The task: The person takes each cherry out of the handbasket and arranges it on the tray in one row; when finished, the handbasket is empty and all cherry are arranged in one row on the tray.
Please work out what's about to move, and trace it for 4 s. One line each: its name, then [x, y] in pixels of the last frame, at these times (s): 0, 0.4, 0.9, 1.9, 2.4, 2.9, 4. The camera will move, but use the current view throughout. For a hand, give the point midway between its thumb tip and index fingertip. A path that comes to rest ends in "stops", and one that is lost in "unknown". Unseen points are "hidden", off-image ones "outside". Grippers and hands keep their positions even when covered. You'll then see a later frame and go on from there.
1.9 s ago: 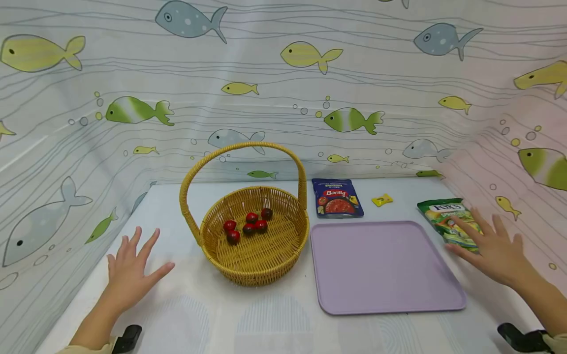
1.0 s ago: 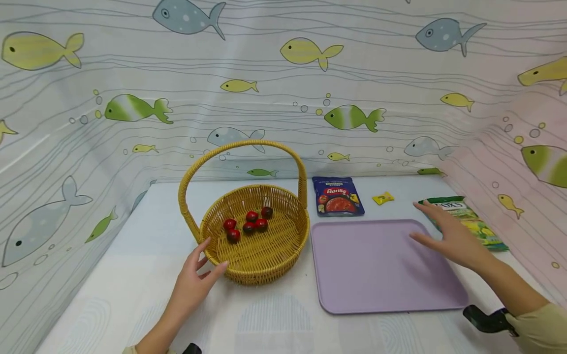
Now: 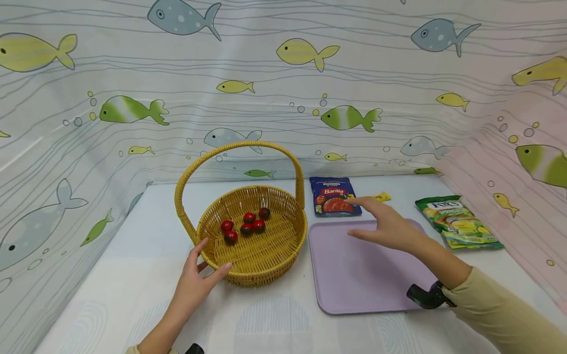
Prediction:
dark red cherry: [230, 238] [230, 238] [230, 238] [230, 238] [230, 238] [229, 237] [242, 234]
right hand: [342, 218] [313, 219] [281, 221] [227, 225] [225, 232] [224, 241] [235, 241]

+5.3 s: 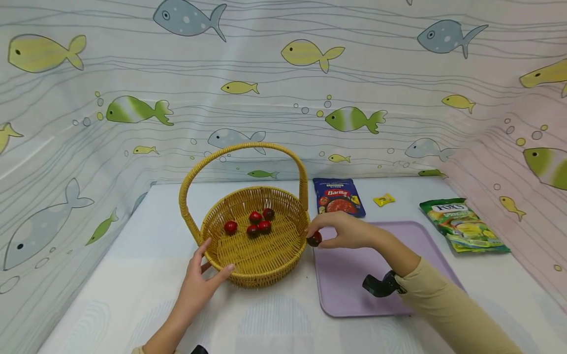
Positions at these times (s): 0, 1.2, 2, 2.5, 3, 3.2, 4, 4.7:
dark red cherry: [314, 239] [339, 255] stops
right hand: [309, 245] [335, 260] [336, 246] [320, 238] [296, 234] [285, 232] [250, 222] [241, 222]

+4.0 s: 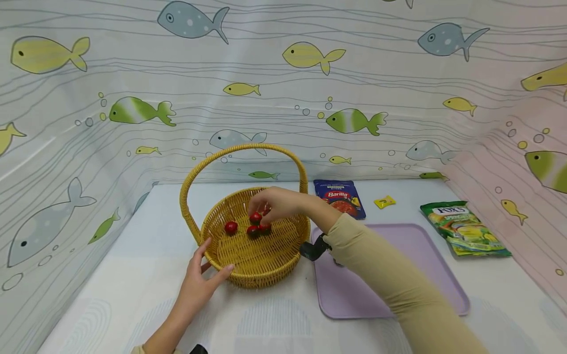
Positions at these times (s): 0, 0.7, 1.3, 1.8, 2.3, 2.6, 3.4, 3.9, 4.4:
dark red cherry: [253, 232] [253, 232] [253, 227] [252, 219] [267, 218] [280, 225] [325, 239] [346, 248] [355, 252]
right hand: [250, 222] [242, 223] [248, 231] [244, 226] [259, 228] [274, 232] [319, 246] [340, 254] [350, 259]

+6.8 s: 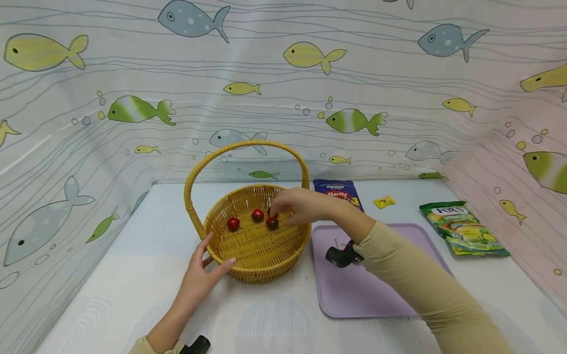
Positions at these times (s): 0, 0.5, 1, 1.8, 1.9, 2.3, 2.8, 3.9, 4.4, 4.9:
red cherry: [233, 224] [233, 224] [233, 224] [234, 227] [237, 233] [237, 240] [242, 242] [294, 227] [335, 236] [362, 243]
right hand: [273, 223] [255, 220] [242, 219] [233, 229] [234, 231] [232, 241] [236, 246] [285, 232] [325, 240] [353, 246]

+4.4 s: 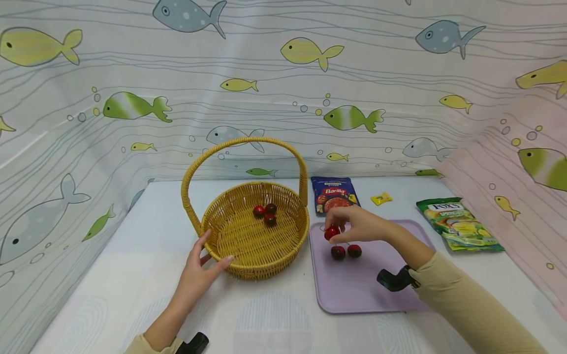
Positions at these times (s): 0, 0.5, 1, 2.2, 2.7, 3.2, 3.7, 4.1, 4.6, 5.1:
red cherry: [332, 233] [359, 239] [371, 246] [370, 251] stops
right hand: [323, 237] [350, 243] [364, 251] [365, 253] [361, 237] [332, 225] [304, 219] [283, 217] [262, 214] [251, 207]

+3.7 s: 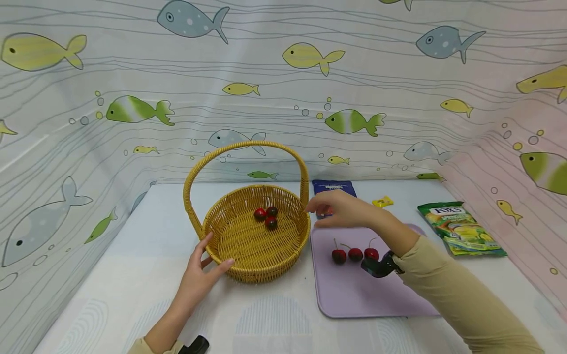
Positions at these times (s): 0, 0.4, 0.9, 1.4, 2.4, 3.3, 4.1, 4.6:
red cherry: [260, 214] [260, 214] [260, 214] [260, 214] [256, 226] [262, 224] [311, 232] [344, 237]
right hand: [305, 222] [284, 219] [263, 217] [252, 209] [249, 230] [256, 229] [307, 239] [338, 242]

